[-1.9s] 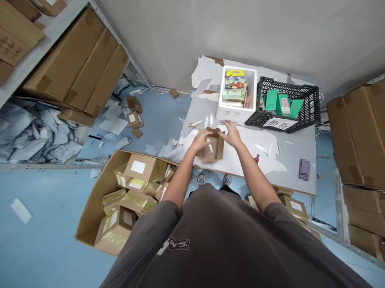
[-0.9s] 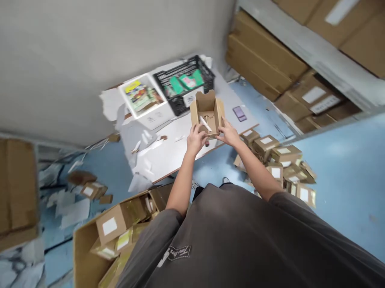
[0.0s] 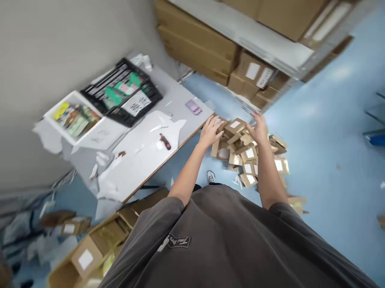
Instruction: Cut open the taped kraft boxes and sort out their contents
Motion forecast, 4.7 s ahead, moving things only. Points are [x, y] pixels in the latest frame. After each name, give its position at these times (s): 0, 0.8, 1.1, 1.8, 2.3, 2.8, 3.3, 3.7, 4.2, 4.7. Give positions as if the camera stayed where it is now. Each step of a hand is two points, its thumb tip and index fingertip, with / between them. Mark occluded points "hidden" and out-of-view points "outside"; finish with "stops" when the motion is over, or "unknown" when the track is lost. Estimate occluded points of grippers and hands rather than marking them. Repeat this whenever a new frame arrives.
taped kraft box with white label: [88, 258] [88, 258] [88, 258] [92, 255] [94, 253] [93, 255] [96, 252] [92, 256] outside outside
left hand: [221, 132]/[224, 122] [84, 276]/[61, 284] outside [94, 259]/[88, 266] [93, 256]/[90, 263] [89, 264]/[88, 268] [91, 263]/[90, 267] [86, 268]/[84, 271] outside outside
right hand: [246, 123]/[249, 113] [62, 241]/[35, 240] outside [119, 240]/[105, 244] [120, 238]/[104, 245] [122, 246]/[102, 239] [120, 252]/[97, 242] [118, 253]/[94, 246] [93, 275]/[52, 283] [92, 272]/outside

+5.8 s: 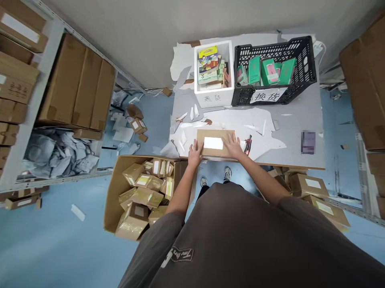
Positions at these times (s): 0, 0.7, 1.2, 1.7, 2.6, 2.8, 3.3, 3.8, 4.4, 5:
taped kraft box with white label: [215, 143] [217, 142] [219, 137] [220, 141] [221, 145] [221, 133] [222, 129] [216, 137] [216, 137] [215, 132]
left hand: [202, 157]/[202, 142] [204, 140]/[205, 133] [211, 146]/[206, 135] [213, 162]/[219, 145] [214, 136]/[214, 127] [214, 126]/[211, 118] [213, 141]/[215, 132] [210, 133]/[205, 122] [212, 156]/[214, 146] [206, 131]/[203, 124]
right hand: [222, 157]/[221, 138] [232, 139]/[233, 132] [234, 134]/[238, 134] [229, 151]/[234, 148] [228, 135]/[226, 128] [228, 126]/[230, 117] [226, 144]/[227, 132] [224, 132]/[222, 120] [224, 155]/[221, 144] [223, 130]/[223, 121]

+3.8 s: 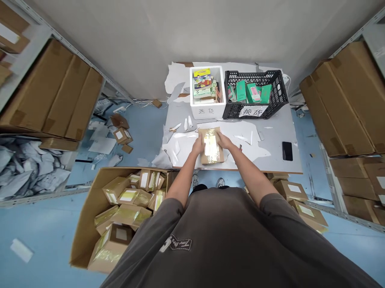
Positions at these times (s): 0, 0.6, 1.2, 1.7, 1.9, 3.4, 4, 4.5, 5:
red and black utility knife: [240, 149] [240, 149] [240, 149] [240, 149] [240, 149] [219, 130] [203, 134] [205, 135] [218, 149]
left hand: [206, 143]/[201, 132] [208, 165]/[209, 155] [203, 140]/[200, 133] [200, 146]/[197, 138] [204, 147]/[197, 137] [216, 154]/[205, 136] stops
right hand: [218, 141]/[217, 130] [219, 163]/[216, 152] [219, 140]/[218, 131] [221, 144]/[220, 133] [215, 143]/[213, 133] [220, 134]/[220, 129] [208, 137]/[211, 136] [208, 145]/[210, 138] [221, 159]/[220, 153]

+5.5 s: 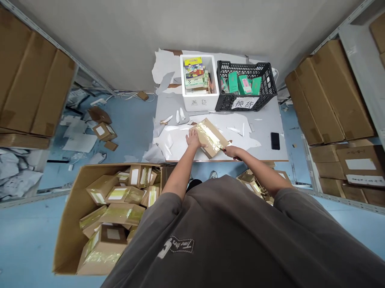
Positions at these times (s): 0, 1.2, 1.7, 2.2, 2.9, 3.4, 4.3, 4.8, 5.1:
taped kraft box with white label: [211, 138] [203, 142] [205, 143] [204, 142] [203, 142] [212, 143] [211, 145] [207, 147] [207, 146]
red and black utility knife: [229, 153] [226, 134] [234, 151] [241, 157] [229, 147] [238, 142] [254, 131] [231, 140] [215, 127]
left hand: [208, 147]/[196, 129] [211, 155]/[213, 142] [211, 157]/[213, 137] [214, 146]/[214, 135] [213, 143]/[212, 133] [214, 142]/[214, 137] [217, 144]/[214, 137] [210, 145]/[205, 138] [206, 151]/[198, 144]
right hand: [225, 155]/[226, 155] [219, 138]/[222, 136] [224, 147]/[226, 151] [229, 152]/[232, 156] [225, 149]/[225, 147] [233, 143]/[234, 142] [250, 133]/[251, 132] [222, 141]/[228, 140] [209, 129]/[214, 127]

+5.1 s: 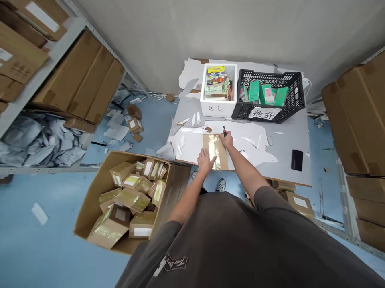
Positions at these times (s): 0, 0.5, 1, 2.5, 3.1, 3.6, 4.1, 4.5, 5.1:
taped kraft box with white label: [215, 152] [213, 150] [205, 150] stops
red and black utility knife: [225, 134] [230, 160] [232, 150] [233, 167] [229, 168] [230, 168] [230, 172] [233, 169] [230, 164]
left hand: [213, 156]/[206, 148] [209, 164]/[217, 162] [214, 166]/[215, 152] [212, 168]/[214, 152] [211, 169]/[214, 155] [212, 167]/[214, 155] [212, 157]/[213, 147] [213, 154]/[217, 146] [214, 154]/[219, 144]
right hand: [219, 134]/[226, 134] [223, 160]/[228, 159] [225, 146]/[227, 147] [222, 159]/[226, 163] [221, 160]/[225, 163] [221, 160]/[225, 163] [222, 163]/[226, 167] [230, 160]/[230, 166] [227, 163]/[227, 164]

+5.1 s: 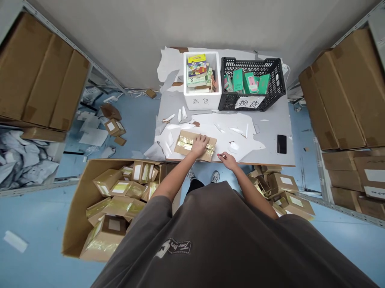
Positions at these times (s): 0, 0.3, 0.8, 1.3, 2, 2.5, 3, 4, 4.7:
taped kraft box with white label: [196, 146] [196, 145] [196, 145] [196, 147] [202, 149] [205, 148] [205, 143] [200, 140] [202, 139]
red and black utility knife: [222, 157] [220, 153] [243, 139] [219, 158] [219, 136] [219, 158] [214, 153] [216, 153] [199, 127]
left hand: [205, 149]/[209, 138] [205, 149]/[209, 140] [205, 146]/[208, 142] [207, 146]/[208, 142] [200, 158]/[188, 149] [205, 157]/[197, 143] unknown
right hand: [218, 156]/[219, 157] [218, 155]/[219, 154] [239, 142]/[241, 142] [211, 155]/[218, 156] [211, 134]/[219, 135] [214, 152]/[214, 150] [210, 147]/[209, 144] [212, 147]/[209, 146] [197, 128]/[200, 129]

